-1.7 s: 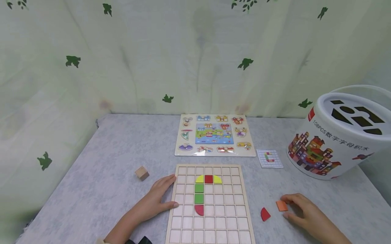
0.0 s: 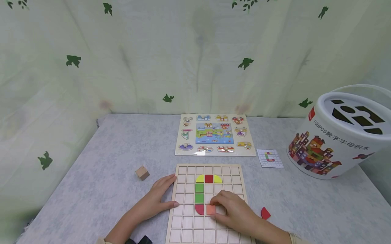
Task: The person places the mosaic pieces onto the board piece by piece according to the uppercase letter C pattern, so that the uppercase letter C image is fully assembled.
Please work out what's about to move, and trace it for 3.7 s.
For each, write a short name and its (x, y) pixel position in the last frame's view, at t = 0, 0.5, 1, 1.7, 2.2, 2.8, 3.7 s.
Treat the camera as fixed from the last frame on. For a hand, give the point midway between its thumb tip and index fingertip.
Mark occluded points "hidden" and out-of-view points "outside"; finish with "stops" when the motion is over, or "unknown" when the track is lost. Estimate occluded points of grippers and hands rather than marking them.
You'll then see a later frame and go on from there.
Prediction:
red quarter-circle mosaic piece: (265, 213) (265, 213) (265, 213) (265, 215) (265, 215) (260, 217) (229, 212)
right hand: (204, 210) (204, 209) (234, 204) (255, 215) (251, 213) (251, 218) (220, 213)

